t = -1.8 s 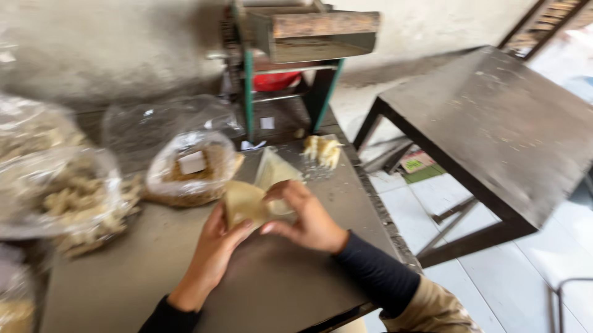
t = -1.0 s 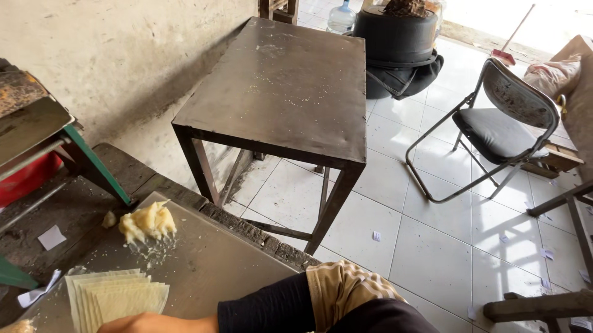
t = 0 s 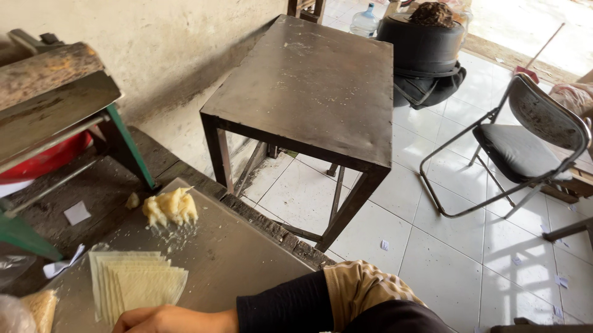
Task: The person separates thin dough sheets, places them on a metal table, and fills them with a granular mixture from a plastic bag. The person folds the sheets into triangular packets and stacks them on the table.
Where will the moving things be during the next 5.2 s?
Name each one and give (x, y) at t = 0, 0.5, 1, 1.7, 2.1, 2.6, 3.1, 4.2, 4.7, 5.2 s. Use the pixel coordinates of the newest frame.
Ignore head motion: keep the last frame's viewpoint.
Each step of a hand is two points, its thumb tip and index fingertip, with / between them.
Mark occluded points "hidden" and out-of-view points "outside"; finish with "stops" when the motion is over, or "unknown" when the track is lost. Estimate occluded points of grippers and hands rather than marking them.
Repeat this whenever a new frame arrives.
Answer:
thin triangular dough sheet: hidden (127, 197) (118, 292) (132, 300) (127, 296) (122, 290) (122, 290) hidden hidden hidden
thin triangular dough sheet: hidden hidden hidden hidden hidden hidden outside (142, 281) (133, 292) (133, 290)
right hand: outside (126, 224)/(119, 217) (130, 302)/(118, 303) (152, 323)/(138, 327) (142, 329)/(133, 327) outside outside (150, 248)/(147, 248) (147, 287)/(144, 288) (167, 288)/(151, 299)

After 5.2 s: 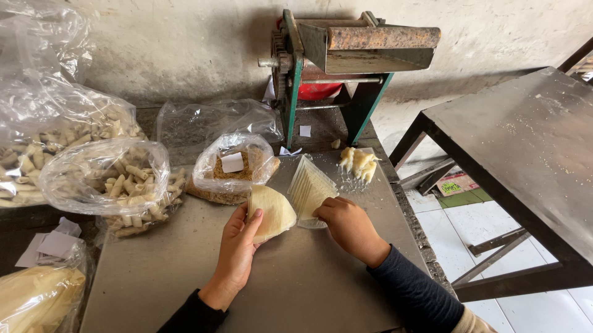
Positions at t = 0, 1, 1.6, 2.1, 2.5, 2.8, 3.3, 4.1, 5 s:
stack of thin dough sheets: (271, 212) (282, 211) (286, 218) (274, 209) (272, 209) (274, 209) (279, 214) (284, 215) (273, 216)
thin triangular dough sheet: (316, 201) (317, 189) (317, 189) hidden hidden hidden hidden hidden hidden
thin triangular dough sheet: hidden (283, 209) (291, 215) (318, 201) (314, 199) (315, 198) (316, 200) (316, 200) hidden
thin triangular dough sheet: hidden hidden hidden hidden hidden hidden hidden (280, 222) (314, 223)
left hand: (258, 211)/(265, 201) (278, 224)/(281, 200) (287, 226)/(284, 205) (271, 215)/(268, 200) (271, 215)/(268, 198) (272, 216)/(269, 199) (261, 211)/(275, 200) (287, 231)/(283, 206) (274, 225)/(270, 205)
right hand: (330, 218)/(318, 216) (293, 239)/(292, 228) (306, 215)/(305, 212) (329, 196)/(327, 193) (316, 220)/(312, 217) (315, 223)/(311, 220) (305, 219)/(308, 211) (304, 229)/(297, 228) (324, 222)/(319, 220)

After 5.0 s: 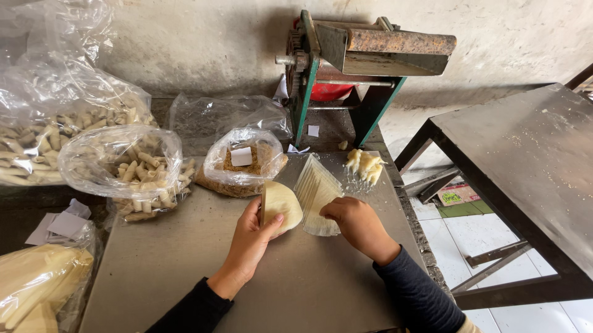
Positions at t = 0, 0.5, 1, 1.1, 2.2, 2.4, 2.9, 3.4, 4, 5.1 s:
stack of thin dough sheets: (281, 206) (283, 206) (283, 205) (283, 205) (295, 218) (291, 220) (281, 213) stops
thin triangular dough sheet: (323, 208) (329, 203) (329, 201) (329, 201) (334, 216) (334, 216) (334, 216) (334, 216) (334, 216) hidden
thin triangular dough sheet: hidden hidden hidden hidden (299, 218) (300, 219) (351, 185) (325, 217) (354, 191) (326, 217)
left hand: (281, 215)/(278, 196) (283, 215)/(279, 195) (284, 214)/(279, 195) (284, 214)/(279, 195) (300, 233)/(295, 208) (297, 230)/(294, 210) (280, 216)/(278, 200) stops
right hand: (329, 215)/(324, 213) (334, 226)/(324, 226) (328, 228)/(323, 230) (327, 229)/(322, 230) (311, 232)/(309, 229) (305, 241)/(304, 231) (351, 195)/(348, 190) (330, 238)/(327, 236) (362, 192)/(361, 188) (332, 235)/(329, 234)

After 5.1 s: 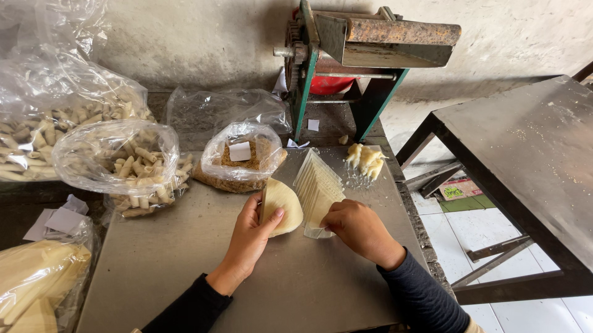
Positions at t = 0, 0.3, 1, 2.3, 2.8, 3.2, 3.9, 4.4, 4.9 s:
stack of thin dough sheets: (282, 206) (282, 206) (296, 211) (282, 208) (283, 209) (284, 208) (286, 209) (300, 217) (293, 220)
thin triangular dough sheet: hidden hidden (299, 212) (329, 222) stops
left hand: (280, 209)/(278, 194) (280, 208)/(278, 193) (299, 235)/(294, 202) (280, 215)/(277, 199) (283, 215)/(279, 198) (284, 216)/(281, 198) (285, 215)/(282, 198) (303, 241)/(298, 206) (299, 232)/(295, 209)
right hand: (328, 227)/(326, 226) (326, 229)/(324, 227) (312, 233)/(309, 230) (336, 217)/(332, 214) (331, 237)/(326, 236) (330, 238)/(325, 238) (325, 244)/(324, 239) (311, 240)/(310, 230) (309, 242)/(310, 231)

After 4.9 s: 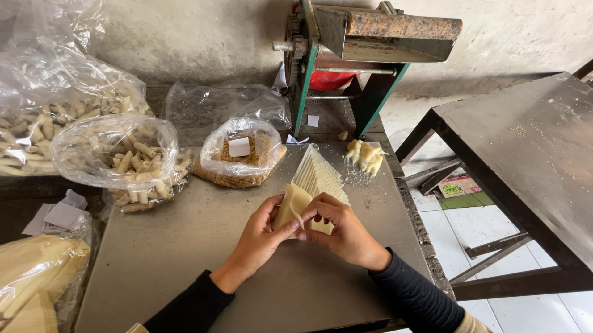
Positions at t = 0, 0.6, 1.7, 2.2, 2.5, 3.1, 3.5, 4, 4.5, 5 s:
stack of thin dough sheets: (291, 209) (282, 200) (284, 199) (298, 205) (296, 210) (282, 200) (283, 198) (284, 199) (293, 203) (298, 209)
thin triangular dough sheet: (299, 206) (324, 216) (323, 212) (325, 222) (325, 222) hidden hidden hidden hidden hidden
thin triangular dough sheet: hidden hidden hidden (301, 205) (300, 211) (327, 222) (322, 218) (322, 217) (327, 230) (327, 230)
left hand: (296, 220)/(293, 199) (278, 206)/(276, 189) (280, 203)/(280, 186) (302, 229)/(294, 195) (301, 227)/(296, 199) (281, 209)/(279, 188) (282, 207)/(279, 186) (282, 207)/(280, 187) (291, 214)/(291, 192) (300, 225)/(296, 194)
right hand: (306, 230)/(307, 219) (333, 210)/(329, 206) (315, 235)/(318, 228) (311, 229)/(309, 223) (312, 224)/(310, 220) (335, 209)/(331, 207) (327, 236)/(321, 235) (325, 243)/(319, 241) (315, 235)/(318, 223) (310, 227)/(310, 217)

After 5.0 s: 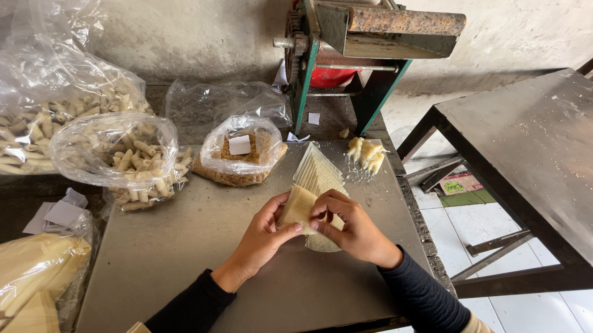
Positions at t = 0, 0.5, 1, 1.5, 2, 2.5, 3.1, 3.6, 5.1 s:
stack of thin dough sheets: (298, 210) (294, 213) (278, 201) (279, 200) (287, 205) (300, 212) (295, 210) (286, 202) (297, 208)
thin triangular dough sheet: (302, 210) (323, 200) (324, 230) (323, 224) (327, 231) (327, 231) (327, 231) hidden hidden
thin triangular dough sheet: hidden hidden hidden hidden hidden (303, 214) (340, 181) (327, 229) (328, 238)
left hand: (301, 226)/(297, 194) (293, 216)/(291, 196) (273, 206)/(277, 189) (276, 204)/(278, 185) (280, 207)/(288, 191) (302, 242)/(305, 202) (294, 222)/(296, 200) (286, 210)/(287, 189) (292, 215)/(298, 196)
right hand: (311, 228)/(310, 218) (337, 196)/(331, 192) (330, 229)/(323, 227) (329, 241)/(324, 242) (319, 244)/(319, 233) (316, 229)/(314, 225) (357, 181)/(352, 177) (335, 231)/(329, 231) (320, 242)/(320, 232)

